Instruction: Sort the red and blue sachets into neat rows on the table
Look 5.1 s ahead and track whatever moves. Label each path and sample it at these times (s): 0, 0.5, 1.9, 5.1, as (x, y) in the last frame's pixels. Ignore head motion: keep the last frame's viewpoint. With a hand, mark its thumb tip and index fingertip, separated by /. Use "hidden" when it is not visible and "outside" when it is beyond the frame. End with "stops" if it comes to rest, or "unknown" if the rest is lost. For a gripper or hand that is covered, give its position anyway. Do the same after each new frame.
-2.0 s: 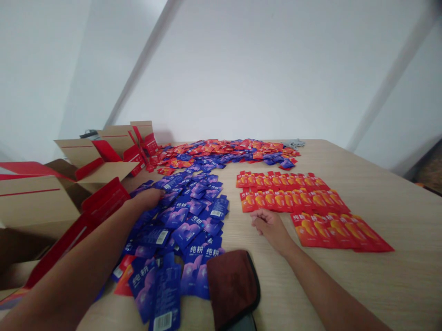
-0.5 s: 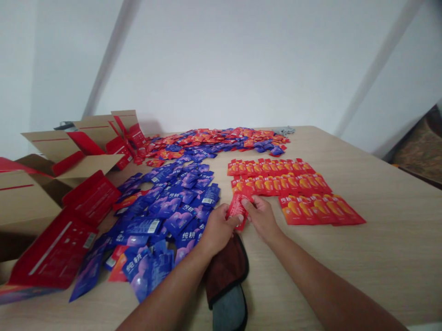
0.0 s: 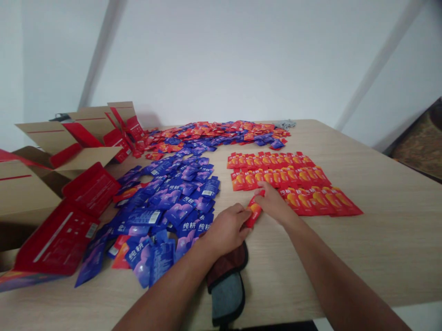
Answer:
red sachet: (253, 210) (246, 216) (280, 200) (282, 203)
left hand: (250, 229)/(254, 222) (238, 222)/(241, 227) (237, 219)/(241, 226) unknown
right hand: (255, 195)/(254, 185) (241, 201)/(248, 198) (283, 193)/(285, 181) (241, 201)/(238, 202)

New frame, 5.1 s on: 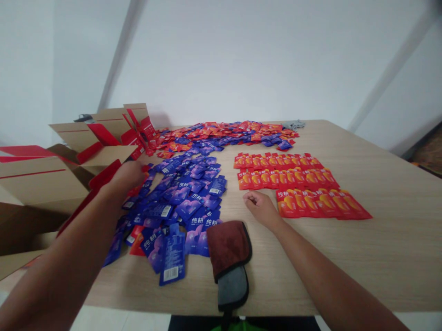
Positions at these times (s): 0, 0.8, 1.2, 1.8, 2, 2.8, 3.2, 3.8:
red sachet: hidden (257, 213) (256, 212) (251, 214) (252, 213) (256, 212) (258, 215) (275, 203)
right hand: (247, 200)/(244, 201) (259, 203)/(259, 195) (252, 201)/(254, 202) (250, 216)/(247, 202) (248, 216)/(247, 200) (258, 210)/(258, 197) (256, 216)/(263, 208) (277, 195)/(286, 204)

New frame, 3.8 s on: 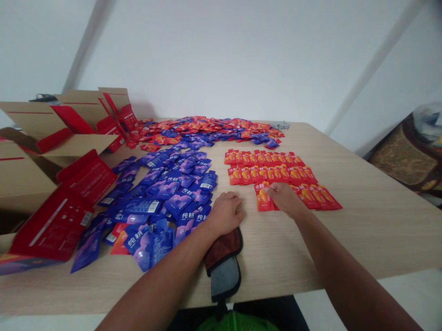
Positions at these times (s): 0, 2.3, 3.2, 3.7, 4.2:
red sachet: (120, 243) hidden (98, 201) (245, 199) (246, 204)
right hand: (265, 190)/(273, 197) (240, 205)/(244, 210) (240, 205)/(244, 210) (248, 193)/(250, 201) (246, 198)/(251, 184)

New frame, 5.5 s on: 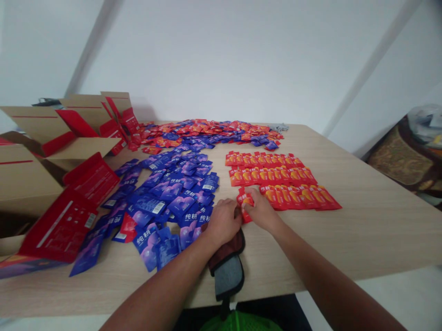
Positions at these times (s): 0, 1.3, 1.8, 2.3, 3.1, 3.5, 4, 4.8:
red sachet: (246, 205) (258, 200) stops
red sachet: (126, 229) (126, 229) (129, 223) (126, 221) (122, 203) (122, 192) (242, 196) (251, 196)
blue sachet: (168, 251) (168, 251) (168, 251) (168, 251) (163, 265) (161, 253) (165, 246) (165, 246)
left hand: (238, 216)/(240, 214) (236, 202)/(241, 201) (140, 220)/(129, 220) (141, 220)/(130, 221) (127, 209)/(121, 211) (126, 199)/(118, 199) (242, 202)/(238, 204) (235, 206)/(234, 189)
right hand: (247, 201)/(245, 189) (239, 209)/(239, 212) (235, 215)/(235, 219) (235, 215)/(236, 219) (170, 323)/(163, 283) (172, 273)/(165, 248) (246, 189)/(247, 195) (256, 200)/(249, 199)

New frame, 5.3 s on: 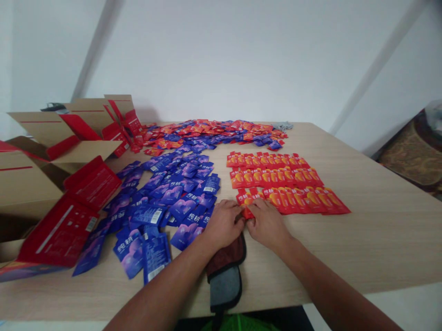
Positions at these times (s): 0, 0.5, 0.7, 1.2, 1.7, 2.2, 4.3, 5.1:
red sachet: hidden hidden hidden hidden (181, 203) (183, 199) (244, 204) (237, 203)
left hand: (243, 221)/(247, 216) (239, 218)/(241, 224) (238, 217)/(241, 222) (201, 206)/(201, 200) (176, 196)/(171, 189) (191, 207)/(178, 199) (241, 218)/(241, 209) (234, 221)/(236, 222)
right hand: (253, 218)/(249, 213) (241, 206)/(238, 195) (242, 209)/(239, 197) (239, 208)/(240, 193) (207, 226)/(203, 217) (210, 225)/(205, 219) (245, 194)/(248, 183) (236, 207)/(234, 195)

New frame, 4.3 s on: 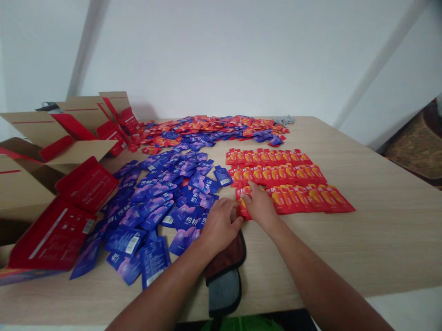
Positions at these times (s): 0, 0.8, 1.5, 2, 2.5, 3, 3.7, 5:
blue sachet: (155, 261) (155, 261) (155, 261) (146, 268) hidden hidden hidden (154, 261)
brown and gray cloth: (225, 270) (225, 270) (225, 270) (214, 268) (203, 263) (197, 264) (202, 261) (202, 261)
left hand: (240, 219)/(241, 210) (233, 221)/(235, 223) (241, 229)/(238, 231) (204, 247)/(203, 223) (176, 241)/(174, 222) (182, 227)/(185, 213) (227, 187)/(227, 180) (184, 184)/(186, 182)
right hand: (245, 194)/(247, 182) (235, 206)/(233, 194) (235, 204)/(234, 190) (216, 287)/(215, 239) (200, 280)/(196, 242) (190, 275)/(194, 238) (205, 230)/(204, 234) (206, 230)/(203, 234)

